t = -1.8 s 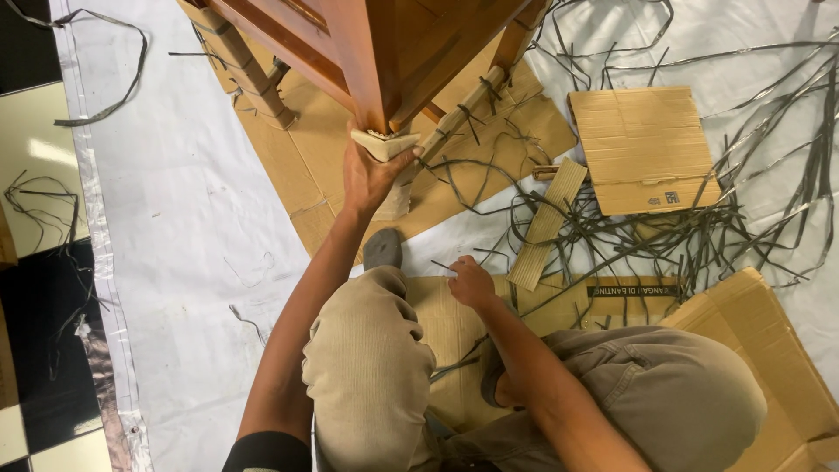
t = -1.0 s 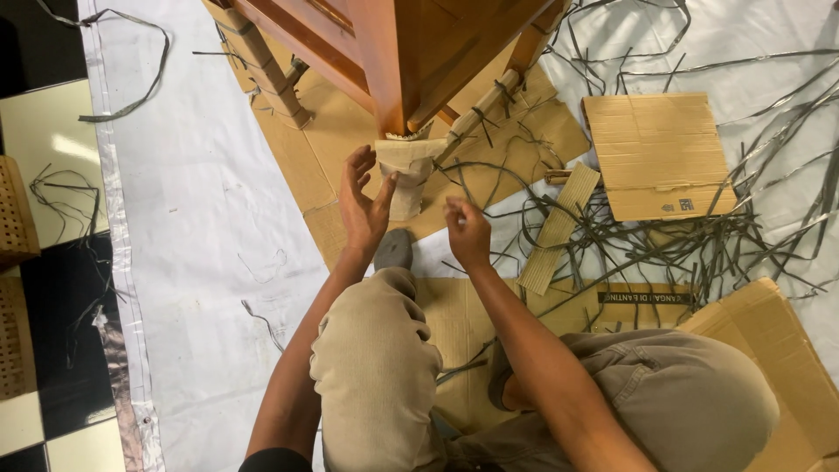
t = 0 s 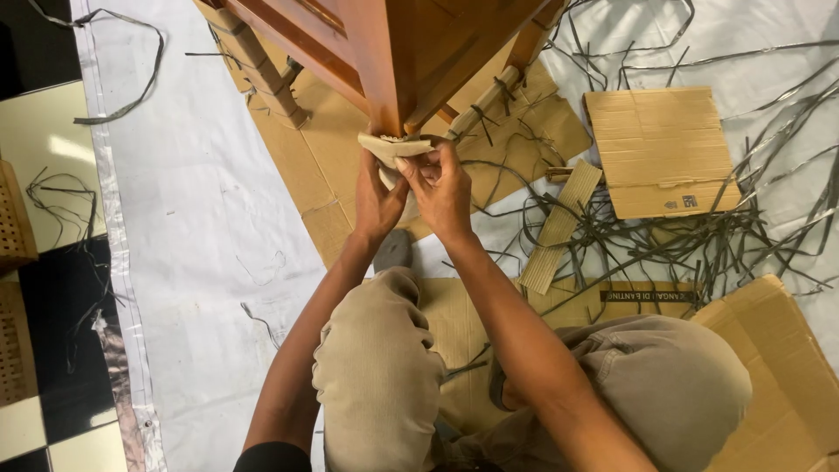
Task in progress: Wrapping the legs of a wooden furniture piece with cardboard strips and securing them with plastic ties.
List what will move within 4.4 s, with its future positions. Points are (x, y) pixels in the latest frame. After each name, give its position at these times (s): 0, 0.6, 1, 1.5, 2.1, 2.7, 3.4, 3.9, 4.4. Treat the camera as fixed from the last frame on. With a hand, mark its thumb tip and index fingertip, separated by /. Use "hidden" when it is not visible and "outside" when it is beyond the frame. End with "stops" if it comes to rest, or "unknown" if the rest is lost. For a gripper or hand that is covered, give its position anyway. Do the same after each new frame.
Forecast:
wide creased cardboard strip: (396, 155) (384, 180) (396, 204) (379, 228) (292, 197) (299, 221) (302, 212) stops
printed corrugated cardboard strip: (421, 166) (421, 166) (421, 166) (421, 166) (391, 172) (366, 171) (420, 148) (442, 151) (443, 150)
narrow corrugated cardboard strip: (561, 227) (561, 227) (561, 227) (561, 227) (561, 227) (561, 227) (561, 227) (574, 211) (531, 189)
left hand: (411, 174)/(373, 122) (399, 194)/(364, 143) (391, 214)/(377, 171) (372, 221)/(383, 224) (273, 214)/(269, 203) (308, 192)/(281, 175) (408, 174)/(379, 139) stops
right hand: (400, 162)/(425, 142) (400, 189)/(423, 176) (422, 204)/(419, 184) (464, 197)/(454, 180) (399, 180)/(418, 173) (397, 183)/(417, 185) (450, 204)/(458, 204) (539, 269)/(559, 256) (512, 242)/(556, 225)

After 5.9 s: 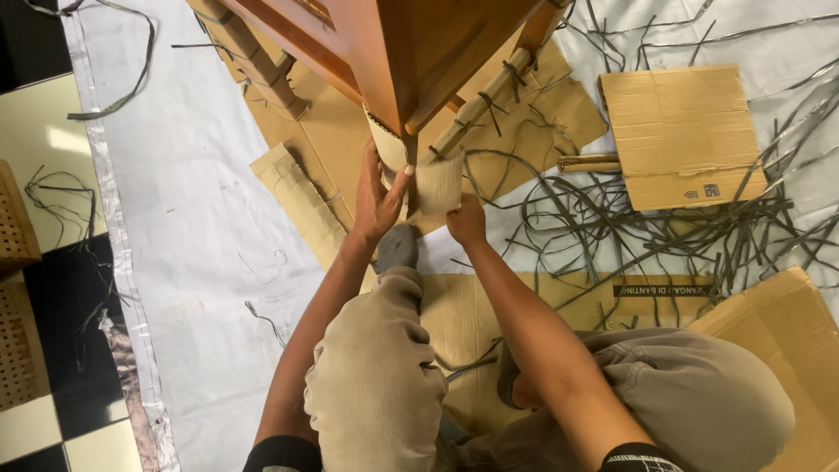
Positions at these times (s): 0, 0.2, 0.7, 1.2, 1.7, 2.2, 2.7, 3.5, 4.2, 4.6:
narrow corrugated cardboard strip: (438, 185) (415, 220) (435, 205) (408, 176) (405, 170) (403, 162) (406, 158) (405, 152) (415, 178) (419, 179)
left hand: (417, 164)/(388, 127) (418, 167)/(388, 129) (418, 170)/(387, 130) (428, 183)/(371, 127) (421, 169)/(389, 128) (393, 157)/(385, 117) (420, 159)/(391, 124) (434, 153)/(396, 129) (434, 160)/(400, 124) (431, 160)/(400, 126)
right hand: (449, 207)/(451, 199) (431, 207)/(427, 197) (436, 195)/(432, 198) (427, 181)/(425, 195) (400, 189)/(423, 153) (395, 182)/(408, 163) (405, 185)/(411, 162) (398, 181)/(407, 170) (476, 228)/(480, 211) (479, 218)/(482, 205)

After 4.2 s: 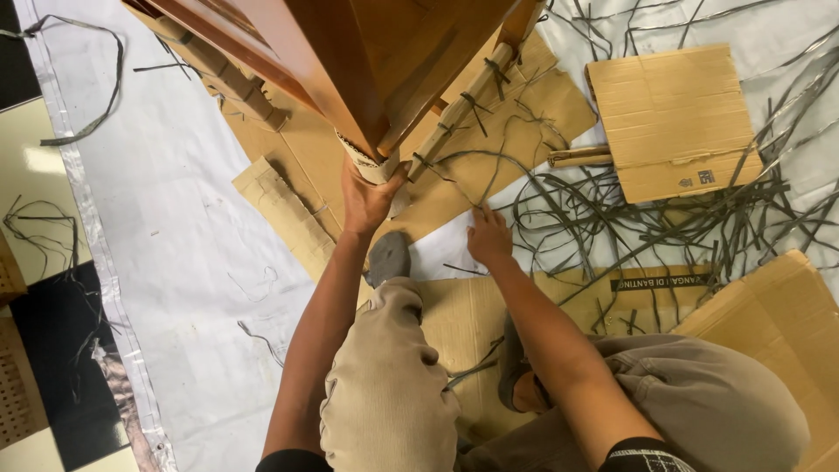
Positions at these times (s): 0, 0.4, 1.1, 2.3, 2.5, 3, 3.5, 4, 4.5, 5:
narrow corrugated cardboard strip: (396, 197) (399, 198) (399, 197) (400, 199) (401, 199) (392, 201) (384, 209) stops
black plastic tie: hidden hidden hidden (533, 244) (531, 249) (453, 169) (393, 162) (371, 161) (350, 160) (310, 187)
left hand: (418, 170)/(380, 135) (415, 170)/(381, 136) (415, 170)/(382, 136) (413, 167)/(378, 131) (412, 167)/(377, 132) (410, 165)/(375, 132) (409, 172)/(379, 139) (403, 174)/(383, 144) (332, 162)/(332, 133) (342, 176)/(345, 175)
right hand: (469, 229)/(472, 211) (471, 220)/(473, 207) (465, 239)/(461, 231) (529, 247)/(534, 239) (521, 243)/(526, 243) (447, 173)/(447, 175) (374, 175)/(386, 174) (351, 186)/(376, 145) (350, 179)/(370, 140) (349, 179)/(366, 137)

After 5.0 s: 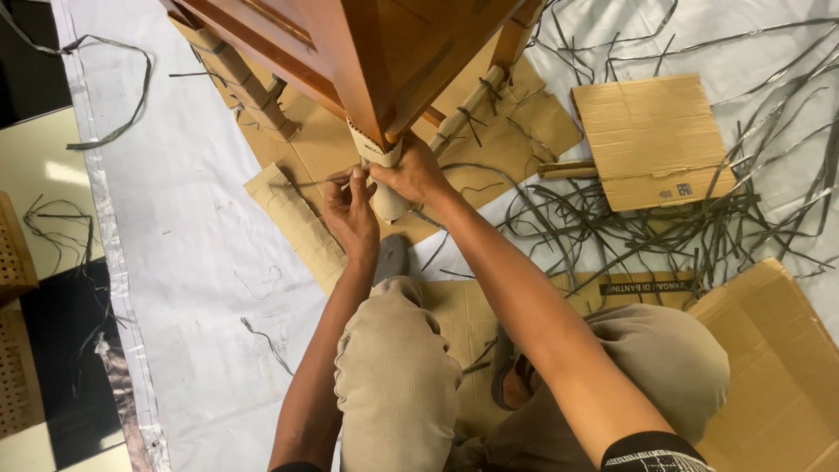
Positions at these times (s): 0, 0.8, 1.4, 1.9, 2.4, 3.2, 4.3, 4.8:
black plastic tie: (328, 178) (349, 188) (360, 181) (368, 180) (371, 180) (386, 182) stops
left hand: (357, 168)/(359, 169) (374, 162)/(372, 168) (371, 164)/(369, 170) (376, 171)/(374, 177) (378, 174)/(374, 180) (389, 191)/(387, 190) (391, 207)/(386, 195) (379, 190)/(380, 191)
right hand: (362, 173)/(378, 138) (373, 161)/(392, 141) (393, 178)/(408, 170) (397, 162)/(409, 163) (395, 188)/(389, 181) (409, 197)/(401, 196) (389, 184)/(391, 185) (396, 188)/(391, 187)

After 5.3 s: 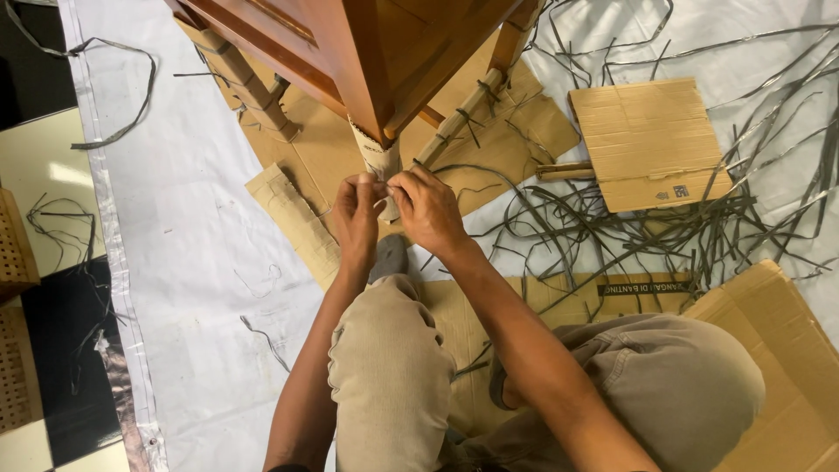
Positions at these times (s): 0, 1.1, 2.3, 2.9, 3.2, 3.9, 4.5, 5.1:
left hand: (363, 175)/(376, 181) (380, 188)/(383, 176) (387, 196)/(382, 194) (364, 180)/(360, 187) (373, 181)/(373, 188) (376, 201)/(378, 204) (360, 191)/(359, 195) (382, 193)/(385, 196)
right hand: (391, 190)/(390, 190) (392, 192)/(388, 188) (397, 197)/(391, 191) (415, 167)/(411, 164) (415, 174)/(413, 166) (411, 186)/(399, 183) (403, 186)/(393, 173) (390, 191)/(381, 186)

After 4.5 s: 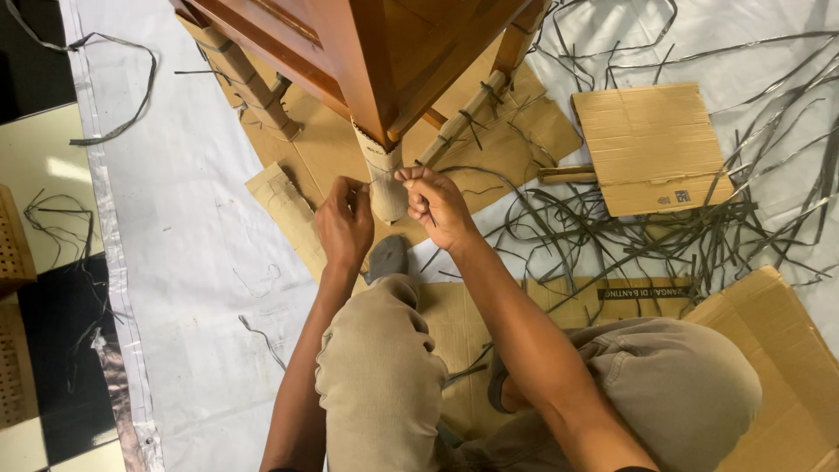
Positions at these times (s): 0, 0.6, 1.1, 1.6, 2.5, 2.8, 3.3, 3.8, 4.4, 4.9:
left hand: (364, 188)/(363, 192) (386, 191)/(389, 194) (382, 178)/(395, 171) (387, 173)/(393, 171) (388, 175)/(393, 172) (386, 185)/(387, 178) (389, 180)/(385, 176) (385, 175)/(383, 173) (373, 158)/(376, 163) (387, 175)/(376, 167)
right hand: (407, 184)/(397, 171) (394, 188)/(385, 183) (400, 180)/(396, 178) (401, 182)/(402, 174) (402, 182)/(396, 172) (398, 186)/(391, 178) (397, 188)/(392, 179) (396, 187)/(394, 178) (408, 193)/(406, 191) (406, 213)/(408, 215)

